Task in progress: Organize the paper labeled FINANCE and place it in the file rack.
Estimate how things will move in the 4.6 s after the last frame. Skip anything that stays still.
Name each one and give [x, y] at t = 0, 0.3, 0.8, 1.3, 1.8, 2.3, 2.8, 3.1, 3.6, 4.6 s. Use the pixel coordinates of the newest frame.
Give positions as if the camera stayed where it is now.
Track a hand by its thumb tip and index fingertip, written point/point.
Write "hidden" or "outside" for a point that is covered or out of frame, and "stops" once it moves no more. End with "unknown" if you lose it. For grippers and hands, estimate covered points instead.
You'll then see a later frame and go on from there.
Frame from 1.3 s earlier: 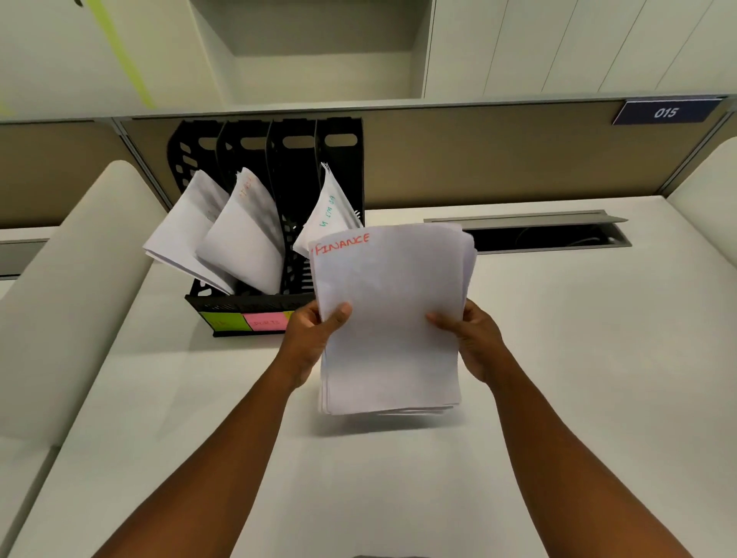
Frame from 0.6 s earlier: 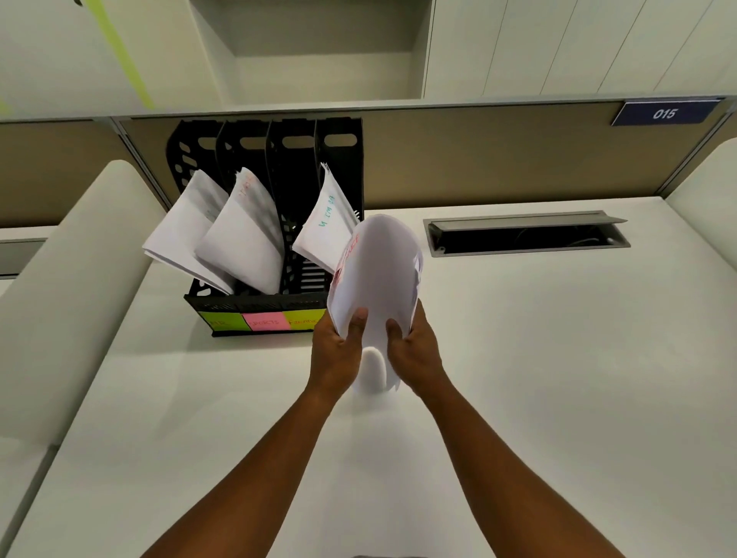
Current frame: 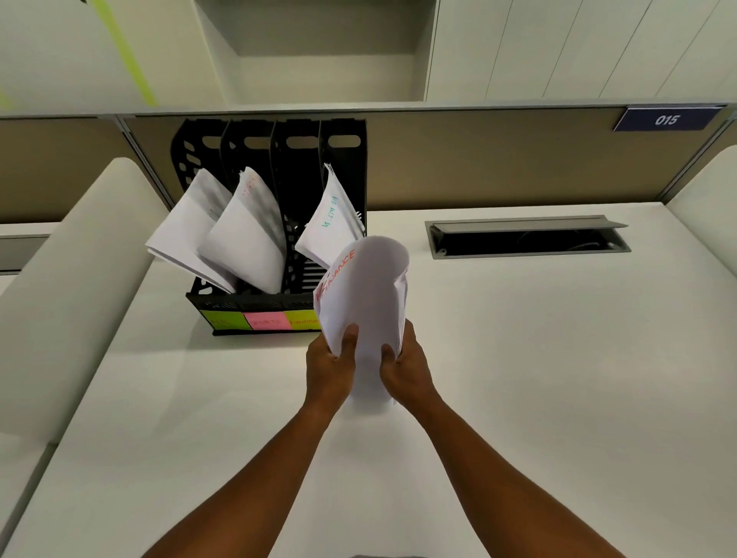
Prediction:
stack of white papers labeled FINANCE: [366, 316] [366, 316] [364, 322] [360, 323] [352, 329] [356, 327] [335, 322] [350, 330] [308, 222] [269, 187]
left hand: [354, 324]/[347, 317] [346, 319]/[340, 311] [339, 312]/[322, 301] [335, 315]/[312, 302] [328, 330]/[307, 317] [334, 336]/[309, 319] [322, 332]/[305, 326] [317, 325]/[313, 320] [301, 279]/[301, 280] [268, 234]/[297, 238]
right hand: [372, 341]/[386, 318] [385, 327]/[398, 310] [395, 314]/[405, 303] [394, 313]/[401, 301] [381, 330]/[391, 321] [378, 338]/[390, 328] [377, 321]/[372, 326] [388, 296]/[388, 311] [336, 208]/[339, 226] [280, 232]/[295, 223]

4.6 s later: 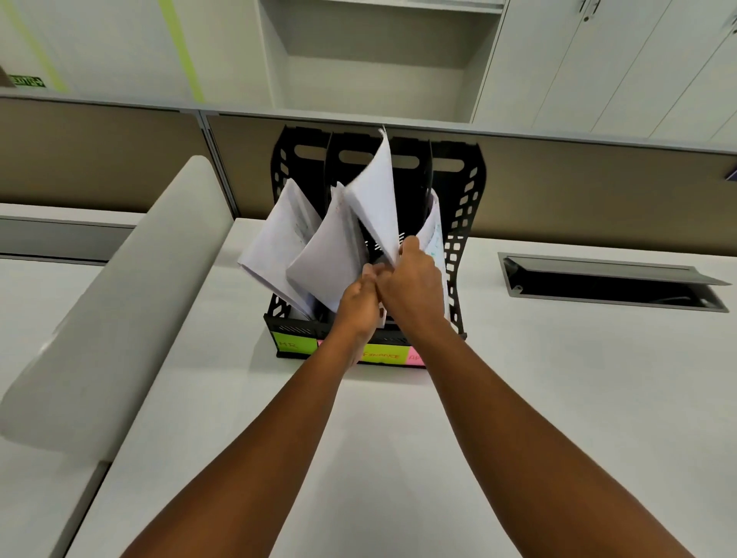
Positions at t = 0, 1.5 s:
stack of white papers labeled FINANCE: [378, 213] [387, 254]
left hand: [372, 264]/[398, 271] [371, 313]/[374, 306]
right hand: [383, 263]/[399, 255] [397, 297]/[411, 309]

